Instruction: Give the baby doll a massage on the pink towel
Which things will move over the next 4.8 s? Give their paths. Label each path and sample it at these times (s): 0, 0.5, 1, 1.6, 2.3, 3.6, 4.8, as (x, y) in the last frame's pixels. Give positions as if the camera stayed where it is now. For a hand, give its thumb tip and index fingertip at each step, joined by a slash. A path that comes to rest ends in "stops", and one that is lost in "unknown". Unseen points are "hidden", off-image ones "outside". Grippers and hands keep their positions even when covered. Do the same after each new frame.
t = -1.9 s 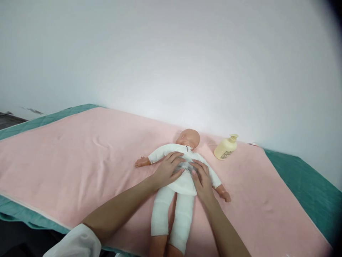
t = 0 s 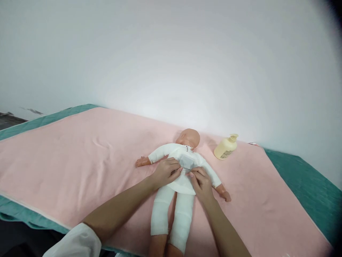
left hand: (182, 168)/(179, 174) (183, 170)/(186, 171) (183, 169)/(187, 168) (183, 169)/(186, 167) stops
right hand: (191, 174)/(185, 176) (192, 173)/(186, 170) (193, 171)/(188, 168) (193, 170)/(187, 167) (193, 170)/(189, 165) stops

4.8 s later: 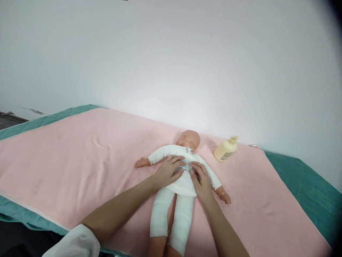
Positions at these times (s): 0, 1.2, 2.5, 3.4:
left hand: (182, 171)/(187, 166) (172, 156)/(176, 157) (185, 163)/(188, 156) (184, 160)/(187, 154)
right hand: (192, 172)/(189, 165) (200, 169)/(197, 165) (191, 167)/(187, 158) (188, 163)/(187, 155)

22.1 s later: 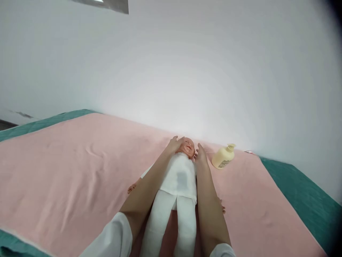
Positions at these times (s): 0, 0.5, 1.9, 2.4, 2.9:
left hand: (183, 137)/(177, 137) (178, 140)/(172, 133) (176, 142)/(174, 139) (180, 135)/(180, 141) unknown
right hand: (196, 140)/(188, 142) (194, 142)/(194, 142) (202, 148)/(204, 145) (189, 140)/(185, 141) (188, 140)/(190, 139)

